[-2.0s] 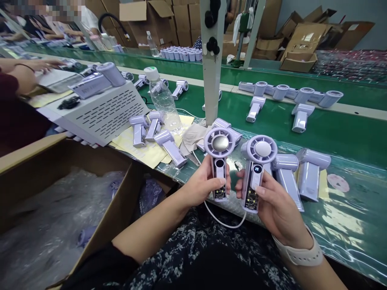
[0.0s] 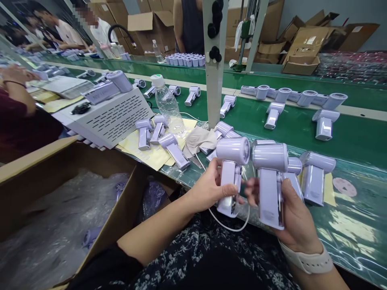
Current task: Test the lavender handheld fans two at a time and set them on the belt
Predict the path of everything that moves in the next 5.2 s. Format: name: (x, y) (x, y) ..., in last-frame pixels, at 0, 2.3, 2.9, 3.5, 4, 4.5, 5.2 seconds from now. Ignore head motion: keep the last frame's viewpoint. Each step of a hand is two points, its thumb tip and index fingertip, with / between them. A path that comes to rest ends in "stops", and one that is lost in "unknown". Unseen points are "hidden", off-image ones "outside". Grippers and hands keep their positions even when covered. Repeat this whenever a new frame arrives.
lavender handheld fan: (230, 172) hidden (220, 176) (201, 180) (187, 182) (214, 177) (229, 174)
lavender handheld fan: (270, 179) outside (342, 209) outside hidden hidden hidden
lavender handheld fan: (325, 123) (325, 123) (325, 123) (370, 123) (332, 124) (335, 175) (322, 177)
lavender handheld fan: (274, 114) (274, 114) (274, 114) (274, 114) (317, 119) (308, 174) (299, 176)
right hand: (281, 175)/(258, 179) outside/(358, 175) (356, 174)/(335, 169) (364, 142)/(373, 139) (314, 138)/(320, 143) (305, 191)/(313, 189) (229, 170)/(220, 172)

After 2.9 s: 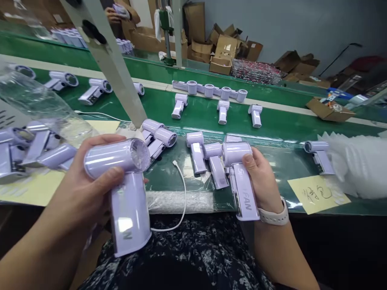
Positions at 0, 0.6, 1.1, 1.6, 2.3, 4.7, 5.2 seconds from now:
lavender handheld fan: (124, 189) (101, 202) (82, 213) (128, 191) (130, 185) hidden (173, 206)
lavender handheld fan: (241, 177) (319, 164) hidden hidden hidden hidden hidden
lavender handheld fan: (256, 115) (257, 113) (240, 115) (242, 152) (237, 156) stops
lavender handheld fan: (223, 111) (223, 111) (227, 117) (226, 157) (222, 160) stops
clear plastic bag: hidden hidden hidden hidden hidden outside (53, 221)
right hand: (239, 150)/(236, 148) (257, 125)/(261, 122) (232, 126)/(237, 129) (227, 170)/(235, 166) (123, 180)/(125, 185) unknown

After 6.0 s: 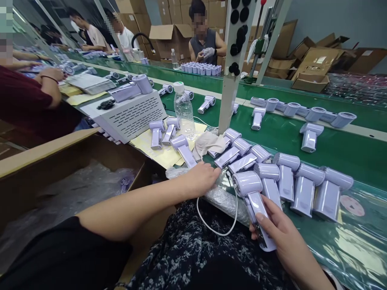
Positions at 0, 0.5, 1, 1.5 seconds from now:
lavender handheld fan: (255, 205) (248, 204) (222, 191) (225, 192)
left hand: (216, 187)/(214, 179) (213, 189)/(222, 181) (204, 171)/(213, 159) (210, 169)/(230, 141)
right hand: (254, 209)/(251, 193) (246, 209)/(245, 193) (227, 206)/(222, 185) (233, 206)/(219, 186)

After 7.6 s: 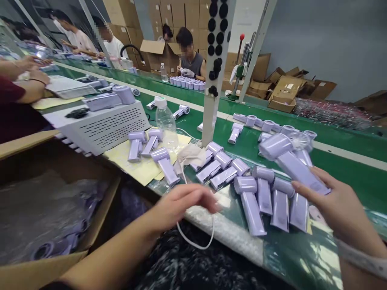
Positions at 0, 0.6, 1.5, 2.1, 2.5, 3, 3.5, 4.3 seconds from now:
lavender handheld fan: (304, 153) (177, 169) (187, 161) (186, 167) (201, 153) (261, 202) (252, 202) (248, 206)
lavender handheld fan: (290, 162) (162, 178) (174, 171) (168, 183) (194, 186) (218, 192) (220, 195) (216, 191)
white charging cable: (198, 246) (208, 251) (209, 257) stops
left hand: (209, 196)/(221, 205) (142, 178)/(176, 175) (150, 169)/(186, 174) (138, 179)/(181, 184) (182, 180)/(189, 175) (227, 215)/(228, 191) (228, 218)/(226, 204) (223, 206)/(219, 194)
right hand: (290, 179)/(295, 173) (202, 202)/(203, 207) (199, 199)/(198, 217) (202, 198)/(201, 219) (218, 193)/(220, 176) (253, 219)/(249, 201) (246, 212)/(240, 204) (245, 212)/(238, 206)

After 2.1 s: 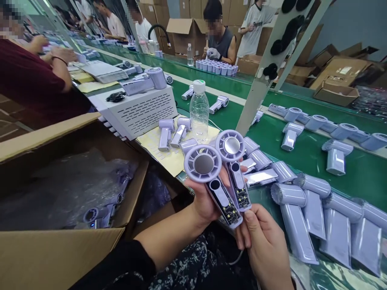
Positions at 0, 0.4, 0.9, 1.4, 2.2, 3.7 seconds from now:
lavender handheld fan: (235, 167) (243, 148) (331, 226) (315, 223) (308, 225) (345, 261)
lavender handheld fan: (213, 184) (243, 191) (275, 204) (274, 207) (265, 199) (275, 213)
left hand: (184, 176)/(225, 185) (232, 184)/(232, 175) (293, 239)/(286, 204) (292, 242)/(278, 218) (279, 222)/(266, 202) (294, 227)/(282, 210)
right hand: (245, 204)/(241, 226) (268, 202)/(265, 180) (321, 247)/(308, 219) (310, 235)/(293, 219) (306, 233)/(289, 220) (354, 242)/(326, 254)

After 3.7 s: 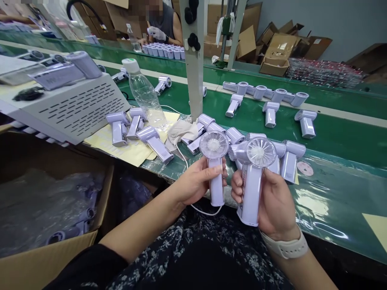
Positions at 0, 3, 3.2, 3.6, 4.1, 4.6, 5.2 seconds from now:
lavender handheld fan: (306, 123) (331, 123) (303, 114) (232, 126) (170, 135) (181, 131) (169, 135)
lavender handheld fan: (270, 114) (270, 114) (306, 76) (214, 141) (174, 149) (186, 146) (182, 154)
white charging cable: (207, 213) (207, 213) (207, 213) (207, 213) (210, 220) (199, 225) (194, 221)
right hand: (260, 164)/(244, 178) (313, 125)/(319, 123) (289, 119)/(293, 120) (226, 163)/(229, 150) (201, 175)/(202, 182) (198, 178)/(202, 198) (200, 172)/(204, 194)

